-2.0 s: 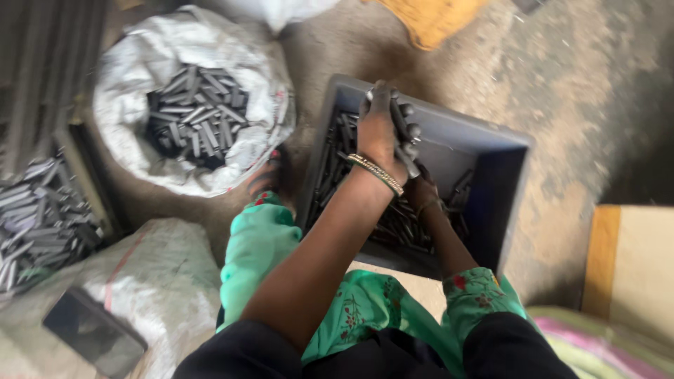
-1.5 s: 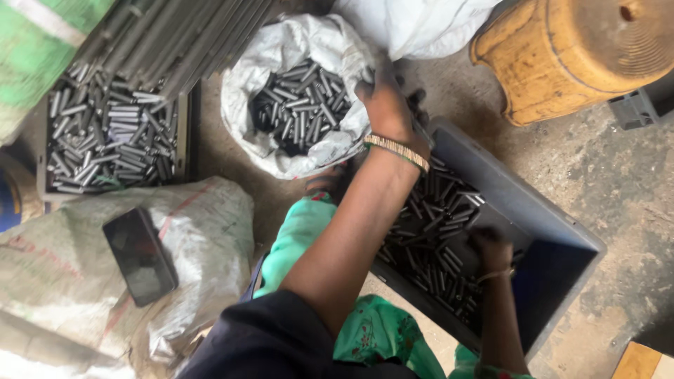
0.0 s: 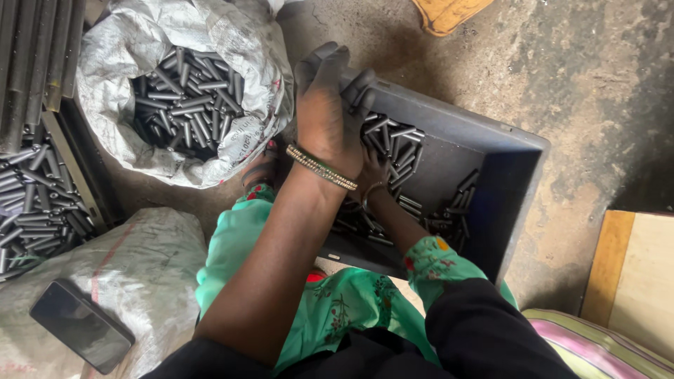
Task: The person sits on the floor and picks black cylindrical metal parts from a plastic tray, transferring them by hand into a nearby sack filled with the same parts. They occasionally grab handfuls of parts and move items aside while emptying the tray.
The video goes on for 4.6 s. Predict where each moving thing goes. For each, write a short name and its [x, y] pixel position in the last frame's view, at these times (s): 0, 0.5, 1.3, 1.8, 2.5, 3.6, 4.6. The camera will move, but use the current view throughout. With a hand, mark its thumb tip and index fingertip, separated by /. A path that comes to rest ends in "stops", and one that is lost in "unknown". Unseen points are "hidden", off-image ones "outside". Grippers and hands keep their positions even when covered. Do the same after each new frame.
handful of dark metal cylinders: hidden hidden [451, 176] [394, 142] hidden hidden hidden
left hand: [340, 56]/[333, 48] [424, 85]/[413, 73] [436, 114]/[444, 127] [238, 6]/outside [262, 15]/outside [365, 53]/[363, 38] [154, 14]/outside
right hand: [339, 180]/[344, 145] [378, 186]/[381, 177] [522, 179]/[472, 135] [454, 114]/[395, 99] [422, 165]/[442, 161] [419, 161]/[427, 142] [305, 54]/[285, 53]

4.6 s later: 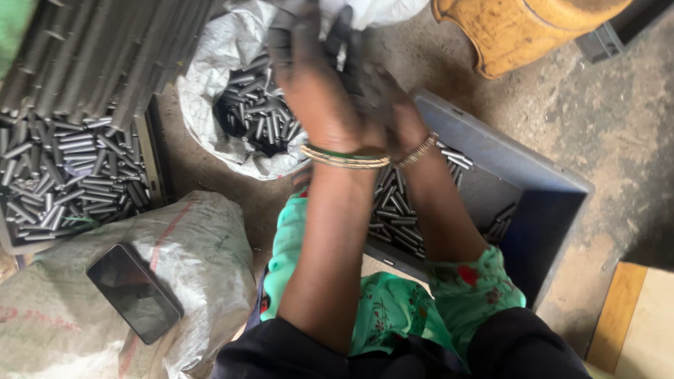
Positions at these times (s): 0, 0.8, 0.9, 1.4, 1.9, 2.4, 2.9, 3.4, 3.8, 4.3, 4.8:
handful of dark metal cylinders: hidden hidden hidden hidden [450, 191] [453, 188] [440, 141] hidden hidden hidden hidden
left hand: [308, 19]/[301, 6] [361, 37]/[360, 23] [362, 35]/[364, 21] [386, 41]/[378, 30] [405, 35]/[397, 24] [379, 21]/[364, 5] [295, 12]/outside [341, 19]/[341, 13] [383, 16]/[388, 29] [271, 14]/[271, 6] [340, 27]/[329, 9]
right hand: [388, 74]/[365, 70] [398, 156]/[422, 135] [397, 158]/[419, 141] [409, 186]/[422, 165] [443, 191]/[438, 176] [519, 176]/[458, 151] [432, 115]/[434, 113] [424, 198]/[432, 190] [408, 139]/[410, 122] [447, 157]/[453, 150] [425, 200]/[466, 191]

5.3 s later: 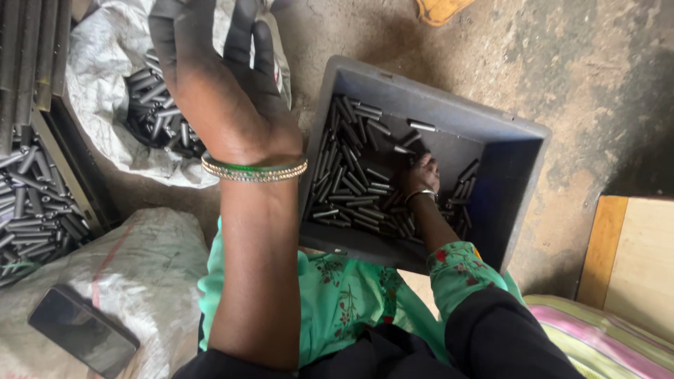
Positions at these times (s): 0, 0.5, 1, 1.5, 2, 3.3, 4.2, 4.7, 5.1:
handful of dark metal cylinders: [413, 158] [432, 166] [406, 112] [357, 69] hidden hidden hidden hidden hidden
handful of dark metal cylinders: hidden hidden hidden hidden hidden hidden [389, 101] [400, 116] [398, 83]
left hand: [190, 8]/outside [392, 46]/[387, 34] [380, 64]/[420, 85] [309, 29]/[347, 32] outside/[129, 17] [222, 29]/[227, 11] [412, 98]/[389, 91] [382, 74]/[401, 91] [362, 42]/[403, 50]
right hand: [402, 166]/[432, 149] [478, 148]/[434, 137] [432, 137]/[433, 128] [406, 137]/[411, 134] [291, 79]/[289, 61] [373, 161]/[384, 146] [382, 160]/[389, 148] [378, 163]/[380, 153] [357, 187]/[360, 182]

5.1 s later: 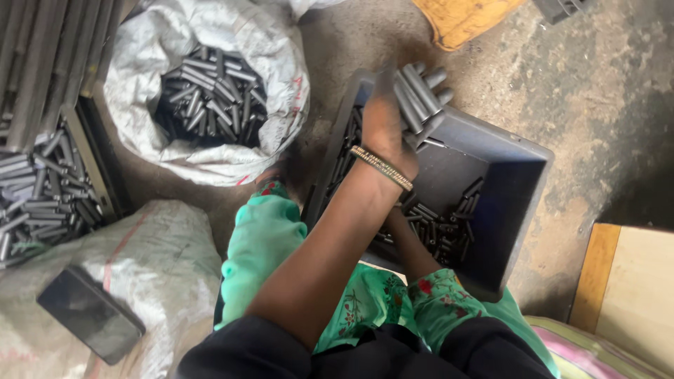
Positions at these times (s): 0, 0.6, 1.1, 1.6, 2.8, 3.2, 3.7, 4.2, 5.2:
handful of dark metal cylinders: hidden hidden hidden hidden [436, 134] [446, 125] [415, 112] [374, 105] [224, 78]
handful of dark metal cylinders: hidden hidden hidden hidden hidden hidden hidden [409, 186] [412, 97]
left hand: [388, 58]/[423, 69] [301, 10]/[296, 36] [287, 21]/[273, 22] [396, 44]/[369, 41] [437, 98]/[447, 90] [443, 91]/[454, 82] [419, 78]/[419, 69] [378, 47]/[374, 31] [169, 7]/[168, 11]
right hand: [363, 196]/[366, 192] [385, 120]/[387, 117] [384, 184]/[390, 158] [345, 209]/[347, 191] [388, 221]/[384, 211] [384, 226]/[383, 218] [370, 203]/[373, 196] [432, 179]/[411, 166] [393, 93]/[399, 78]

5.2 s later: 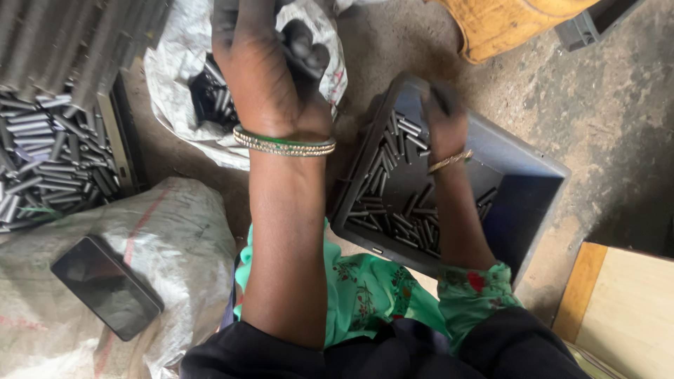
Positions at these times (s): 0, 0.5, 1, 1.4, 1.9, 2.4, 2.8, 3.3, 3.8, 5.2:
handful of dark metal cylinders: [298, 61] [346, 70] [354, 76] [366, 74] [372, 75] [360, 67] [331, 67] [295, 64] [341, 78] [454, 133]
handful of dark metal cylinders: hidden hidden hidden hidden hidden [416, 191] [427, 148] [431, 106] hidden hidden
handful of dark metal cylinders: hidden hidden hidden hidden hidden hidden hidden hidden [384, 126] [457, 197]
left hand: outside [331, 1]/[327, 12] [344, 4]/[341, 7] [358, 8]/[355, 14] [364, 3]/[357, 12] outside/[337, 0] outside [270, 4]/outside [331, 9]/outside [480, 77]/[484, 72]
right hand: [423, 97]/[429, 83] [352, 148]/[395, 128] [384, 179]/[388, 162] [378, 199]/[386, 184] [369, 195]/[387, 187] [455, 179]/[416, 167] [489, 128]/[423, 109] [419, 95]/[423, 87] [357, 139]/[375, 113] [515, 197]/[476, 156]

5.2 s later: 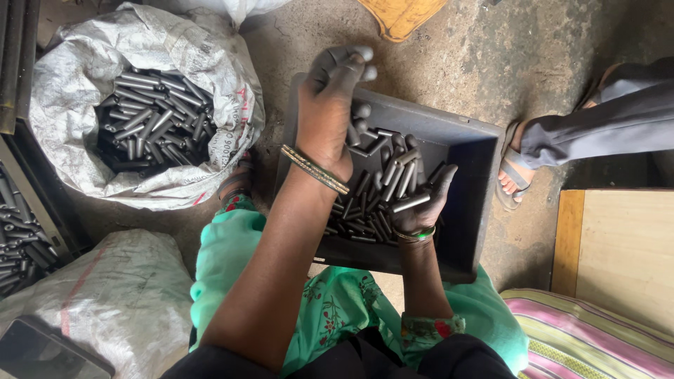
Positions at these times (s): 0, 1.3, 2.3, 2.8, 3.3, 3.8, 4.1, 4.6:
handful of dark metal cylinders: [354, 124] [224, 71] [262, 89] [282, 100] hidden hidden hidden hidden
handful of dark metal cylinders: [403, 181] [296, 64] hidden hidden hidden hidden hidden hidden
left hand: [357, 62]/[364, 56] [175, 12]/[189, 6] [229, 29]/[247, 38] [243, 42]/[239, 39] [135, 27]/[120, 21] [280, 49]/[270, 36] [401, 80]/[399, 63] [396, 96]/[395, 77]
right hand: [460, 167]/[411, 136] [308, 65]/[288, 44] [369, 163]/[381, 152] [389, 163]/[390, 154] [252, 69]/[257, 11] [369, 220]/[381, 181] [347, 219]/[354, 194] [326, 193]/[328, 180]

